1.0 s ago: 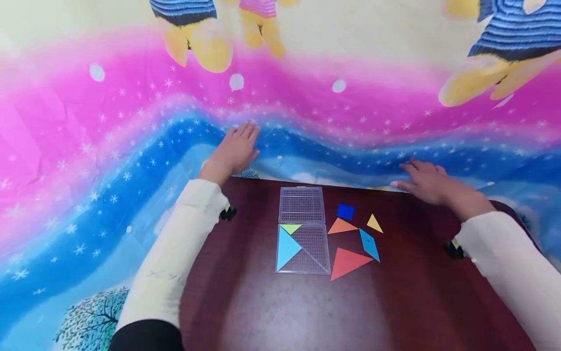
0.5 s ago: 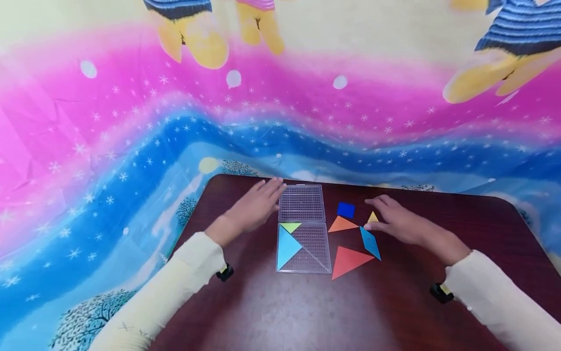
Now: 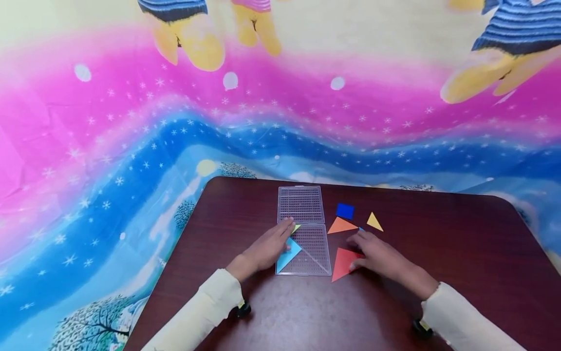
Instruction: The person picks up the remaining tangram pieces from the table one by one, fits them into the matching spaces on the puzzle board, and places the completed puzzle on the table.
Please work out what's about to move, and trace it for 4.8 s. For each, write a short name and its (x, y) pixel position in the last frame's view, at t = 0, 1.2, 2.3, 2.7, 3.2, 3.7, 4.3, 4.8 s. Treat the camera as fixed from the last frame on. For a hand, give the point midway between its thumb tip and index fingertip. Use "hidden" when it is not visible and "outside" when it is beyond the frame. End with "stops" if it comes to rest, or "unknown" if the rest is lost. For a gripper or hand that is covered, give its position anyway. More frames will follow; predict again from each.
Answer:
large red triangle piece: (345, 261) (345, 262) (337, 253) (330, 251) (322, 253) (315, 257) (309, 258) (304, 260)
right hand: (350, 256) (350, 262) (340, 248) (333, 245) (328, 246) (322, 251) (315, 253) (310, 258)

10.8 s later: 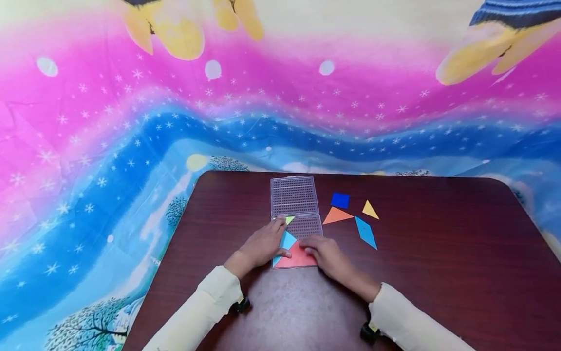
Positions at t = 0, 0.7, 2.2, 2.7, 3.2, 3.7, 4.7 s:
light blue parallelogram piece: (366, 233) (363, 227) (359, 230) (349, 228) (343, 228) (338, 228) (334, 227)
right hand: (306, 248) (367, 228) (360, 224) (351, 220) (345, 220) (340, 221) (336, 221)

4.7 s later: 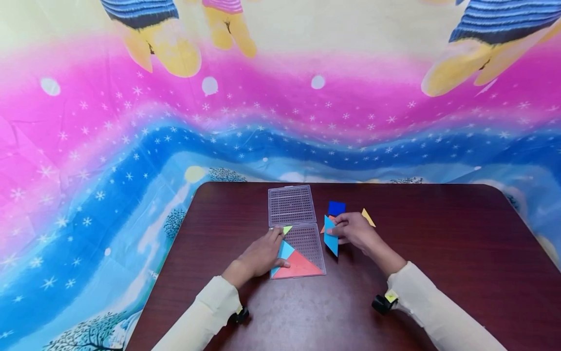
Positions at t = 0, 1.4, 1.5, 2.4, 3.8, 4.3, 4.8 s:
light blue parallelogram piece: (330, 236) (318, 245) (317, 245) (316, 251) stops
right hand: (332, 229) (319, 240) (319, 240) (318, 247) stops

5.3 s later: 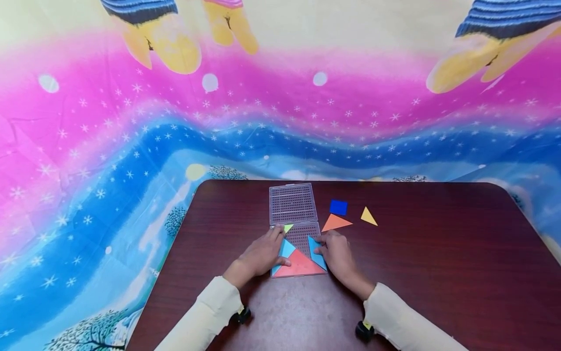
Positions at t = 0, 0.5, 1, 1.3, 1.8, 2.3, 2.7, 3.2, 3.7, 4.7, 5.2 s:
right hand: (318, 245) (317, 245) (317, 247) (317, 249) (314, 248) (314, 249) (315, 250) (316, 252) (318, 254) (345, 215) (343, 201)

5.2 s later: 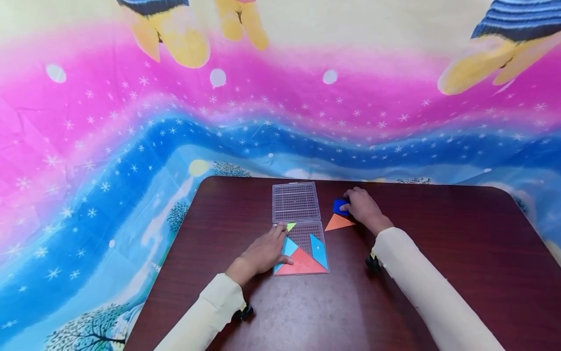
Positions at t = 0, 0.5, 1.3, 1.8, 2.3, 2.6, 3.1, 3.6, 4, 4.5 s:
dark blue square piece: (341, 207) (340, 205) (348, 197) (339, 197) (327, 202) (318, 208) (306, 221) (301, 225) (299, 228) (298, 231)
right hand: (347, 201) (343, 204) (352, 191) (345, 191) (334, 196) (324, 203) (311, 216) (306, 220) (304, 223) (302, 226)

